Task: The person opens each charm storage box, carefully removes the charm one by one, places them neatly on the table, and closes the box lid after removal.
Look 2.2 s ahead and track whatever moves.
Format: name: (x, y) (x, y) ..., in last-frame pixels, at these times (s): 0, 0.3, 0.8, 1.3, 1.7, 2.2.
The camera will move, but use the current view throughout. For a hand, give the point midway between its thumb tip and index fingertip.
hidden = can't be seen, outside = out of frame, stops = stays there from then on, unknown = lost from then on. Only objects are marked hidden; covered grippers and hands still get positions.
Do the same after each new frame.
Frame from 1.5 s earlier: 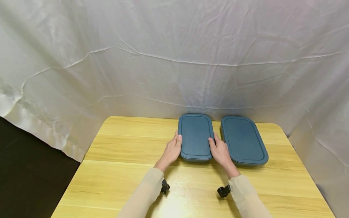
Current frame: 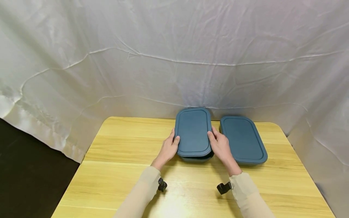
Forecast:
blue plastic box lid: (193, 131) (191, 131) (188, 132) (186, 133) (184, 134) (181, 137)
left hand: (177, 131) (175, 132) (174, 133) (173, 131) (180, 122) (186, 117)
right hand: (212, 128) (209, 127) (205, 126) (200, 126) (198, 126) (191, 128)

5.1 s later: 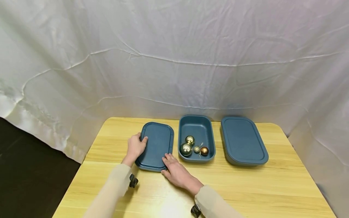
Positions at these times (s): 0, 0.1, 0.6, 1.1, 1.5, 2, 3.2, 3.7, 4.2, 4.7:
blue plastic box lid: (155, 146) (155, 146) (157, 148) (156, 148) (152, 146) (139, 143) (126, 139) stops
left hand: (145, 135) (145, 135) (147, 141) (155, 149) (151, 148) (139, 145) unknown
right hand: (163, 164) (163, 164) (163, 165) (158, 163) (155, 162) (142, 158) (127, 154) (127, 152) (141, 139) (168, 125)

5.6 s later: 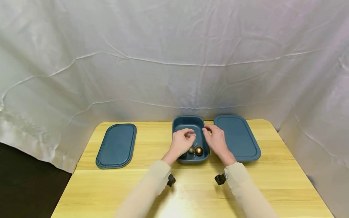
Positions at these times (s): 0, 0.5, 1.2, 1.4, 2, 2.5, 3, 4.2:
left hand: (196, 133) (210, 136) (220, 136) (220, 136) (223, 139) (224, 147) (224, 141) (221, 138)
right hand: (204, 127) (222, 128) (245, 131) (249, 132) (255, 136) (254, 138) (254, 138) (255, 135)

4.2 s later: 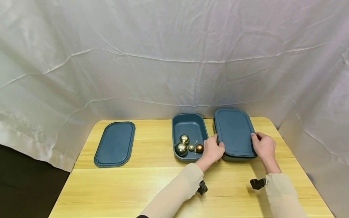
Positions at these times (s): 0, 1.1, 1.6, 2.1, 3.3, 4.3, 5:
blue plastic box lid: (234, 133) (222, 128) (208, 129) (193, 128) (174, 132) (170, 138) (168, 142)
left hand: (220, 137) (206, 133) (192, 134) (178, 136) (162, 145) (169, 128) (171, 117)
right hand: (255, 133) (241, 130) (226, 130) (211, 128) (187, 128) (179, 130) (172, 132)

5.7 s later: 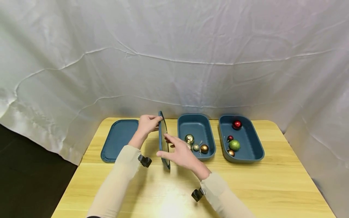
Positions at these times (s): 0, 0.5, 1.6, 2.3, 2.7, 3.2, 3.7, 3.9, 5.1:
blue plastic box lid: (164, 140) (159, 142) (157, 148) (158, 149) (158, 149) (158, 145) (157, 142) stops
left hand: (163, 117) (151, 122) (147, 135) (151, 141) (159, 147) (160, 145) unknown
right hand: (162, 142) (161, 162) (164, 165) stops

